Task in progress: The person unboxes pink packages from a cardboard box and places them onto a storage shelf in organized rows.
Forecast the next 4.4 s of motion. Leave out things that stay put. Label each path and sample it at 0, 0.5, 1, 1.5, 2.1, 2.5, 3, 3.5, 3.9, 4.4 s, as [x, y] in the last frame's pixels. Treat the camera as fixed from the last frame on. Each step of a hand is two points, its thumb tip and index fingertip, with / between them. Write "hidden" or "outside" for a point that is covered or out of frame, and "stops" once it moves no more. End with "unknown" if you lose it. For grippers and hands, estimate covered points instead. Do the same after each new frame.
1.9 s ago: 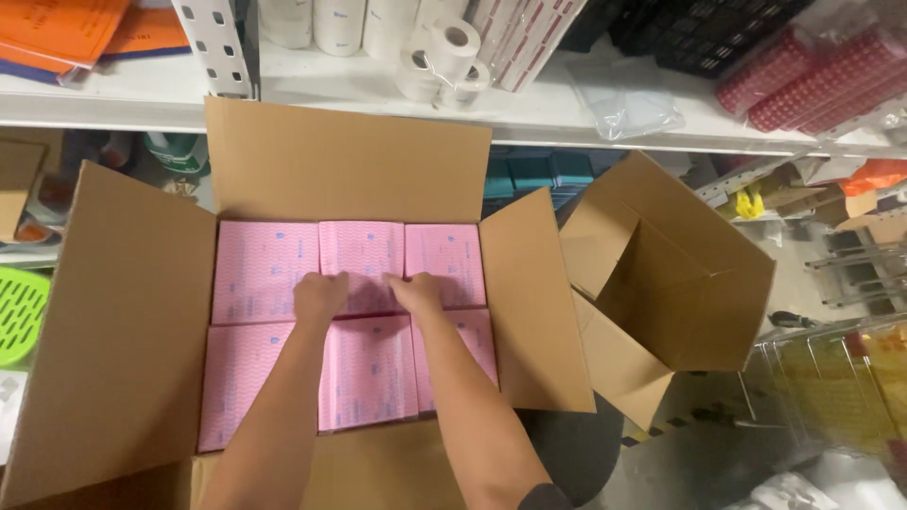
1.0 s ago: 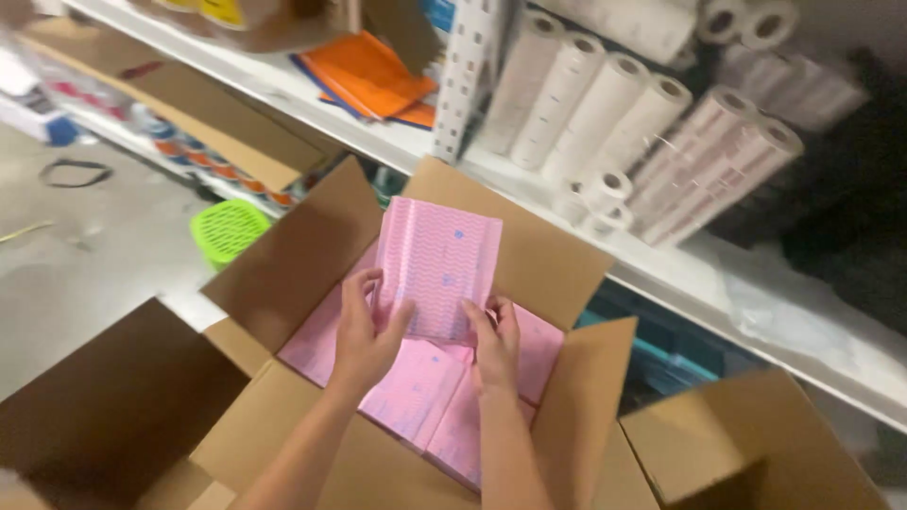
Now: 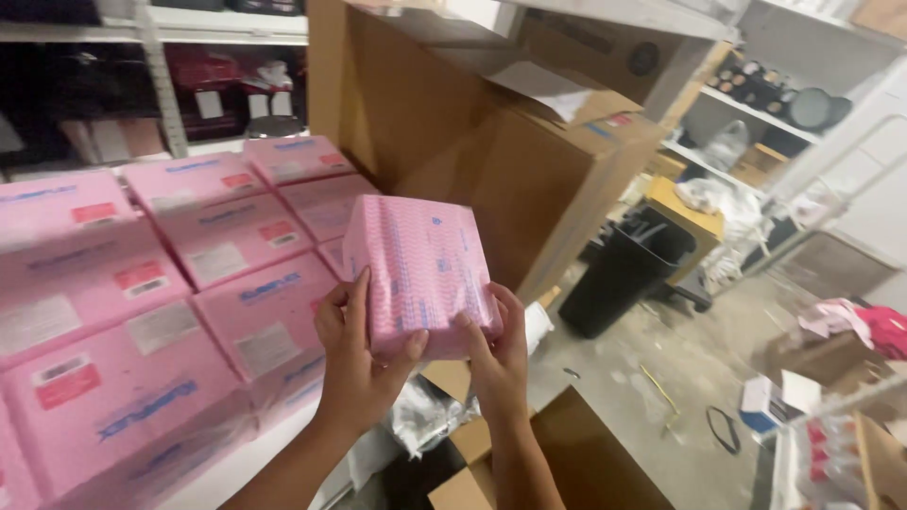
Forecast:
pink Kuraflex cloth package: [421, 273] [27, 275] outside outside outside outside outside hidden hidden hidden
left hand: [419, 336]/[362, 270] [34, 336]/outside unknown
right hand: [464, 318]/[486, 285] [137, 348]/[146, 248] outside outside outside outside outside outside outside outside

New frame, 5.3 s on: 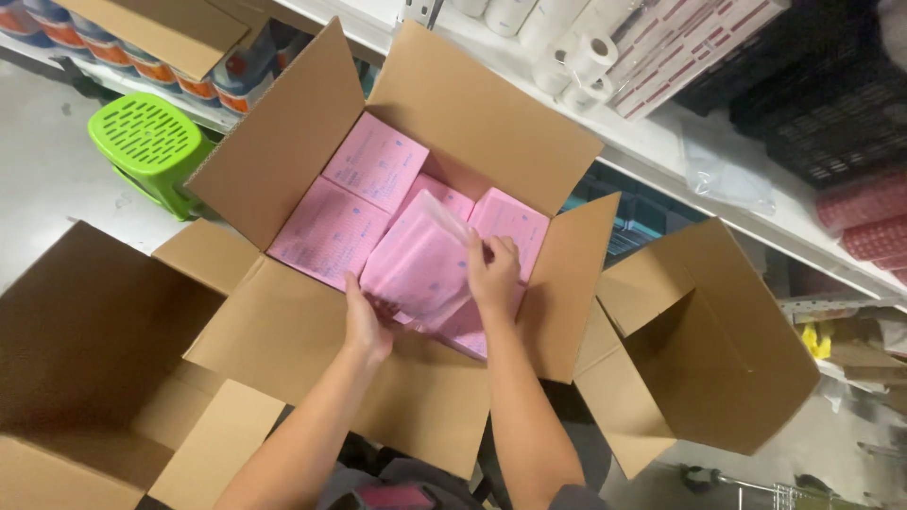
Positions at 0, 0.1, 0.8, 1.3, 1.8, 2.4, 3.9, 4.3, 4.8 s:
pink Kuraflex cloth package: [419, 262] [424, 257] [434, 254] outside outside outside hidden hidden hidden
left hand: [348, 276]/[380, 280] [343, 269]/[380, 265] [379, 287]/[380, 308] outside outside outside outside [356, 331]/[345, 316] [319, 232]/[297, 208]
right hand: [471, 237]/[477, 251] [486, 254]/[488, 262] [520, 256]/[482, 243] [291, 465]/[211, 486] outside outside outside [343, 327]/[323, 331] [360, 256]/[356, 254]

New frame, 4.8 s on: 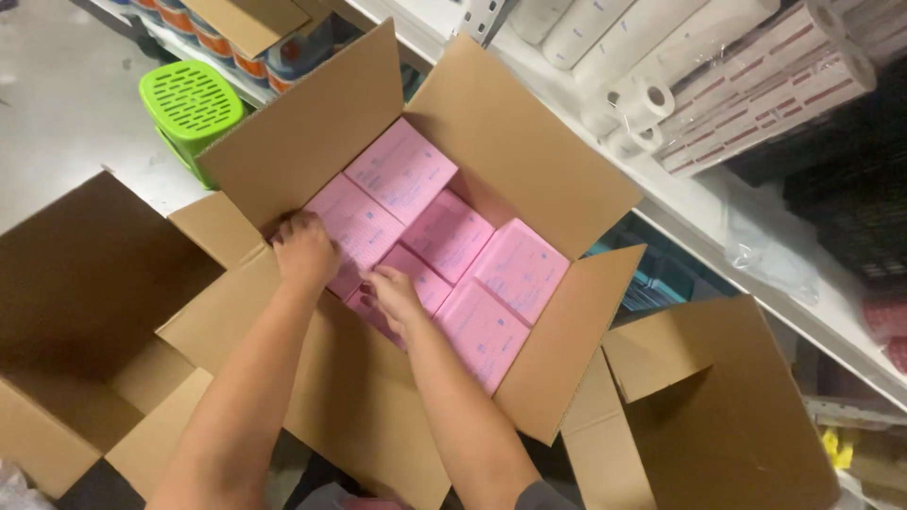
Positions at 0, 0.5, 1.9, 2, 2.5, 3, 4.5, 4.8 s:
pink Kuraflex cloth package: [350, 231] [375, 256] outside outside hidden hidden hidden hidden
left hand: [330, 239]/[312, 211] [379, 256]/[360, 241] outside outside unknown
right hand: [366, 273]/[363, 269] [420, 268]/[402, 277] [339, 431]/[245, 359] outside/[117, 496] unknown

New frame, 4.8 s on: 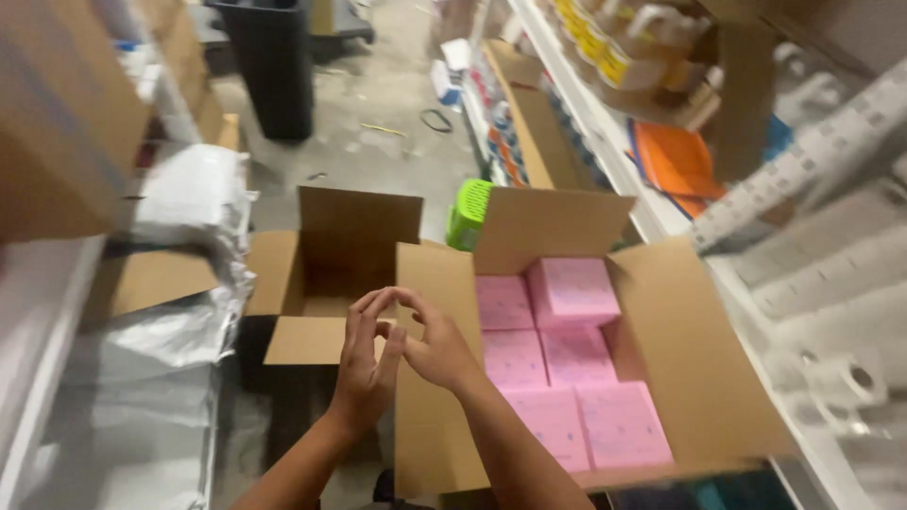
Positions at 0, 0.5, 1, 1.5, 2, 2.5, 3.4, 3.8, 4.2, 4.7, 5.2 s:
pink Kuraflex cloth package: [574, 290] [574, 290] [587, 289] [592, 316] [615, 336] [581, 341] [372, 243] outside hidden hidden hidden
left hand: [398, 331]/[392, 293] [535, 329]/[541, 307] [561, 313]/[564, 266] [573, 330]/[568, 309] [582, 342]/[592, 325] [556, 311]/[555, 306] [300, 266]/[298, 229] outside unknown
right hand: [389, 329]/[389, 289] [527, 331]/[546, 313] [539, 342]/[567, 346] [554, 344]/[593, 353] [586, 355]/[644, 377] [601, 400]/[602, 401] [417, 275]/[430, 240] [32, 290]/[35, 245] outside unknown

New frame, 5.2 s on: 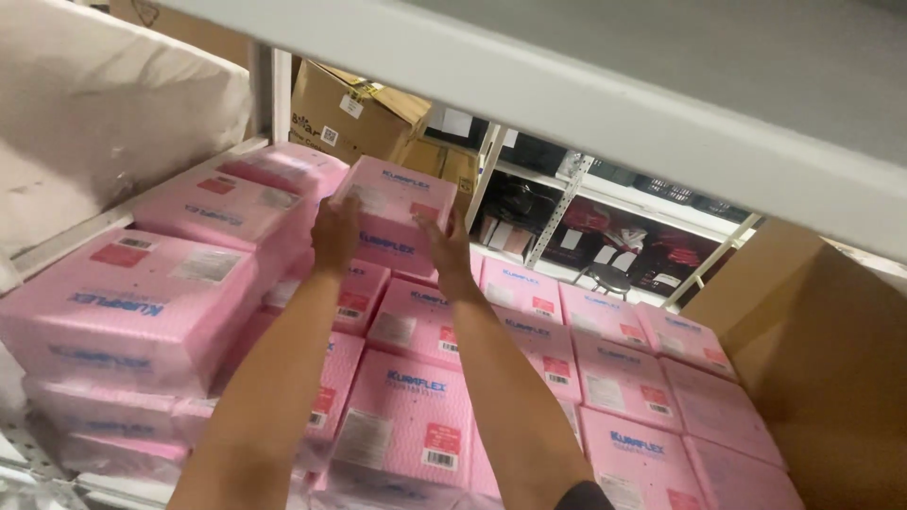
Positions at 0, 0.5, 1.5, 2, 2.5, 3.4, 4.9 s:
pink Kuraflex cloth package: [393, 213] [369, 211] [357, 200] stops
left hand: [354, 194]/[339, 196] [358, 207]/[325, 207] [496, 233]/[473, 214] outside unknown
right hand: [420, 216]/[435, 201] [394, 244]/[421, 208] [486, 234]/[468, 226] outside unknown

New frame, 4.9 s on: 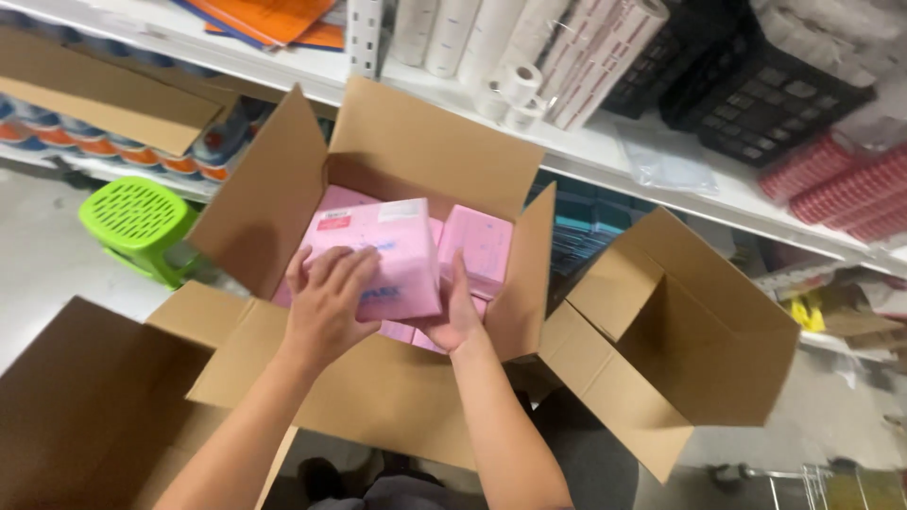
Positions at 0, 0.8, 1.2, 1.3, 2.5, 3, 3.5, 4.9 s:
pink Kuraflex cloth package: [376, 259] outside hidden hidden hidden hidden hidden hidden
pink Kuraflex cloth package: [478, 246] [478, 246] hidden hidden hidden hidden hidden [475, 228]
left hand: [375, 320]/[375, 258] outside unknown
right hand: [464, 255]/[408, 261] [196, 427]/[138, 374] outside outside unknown

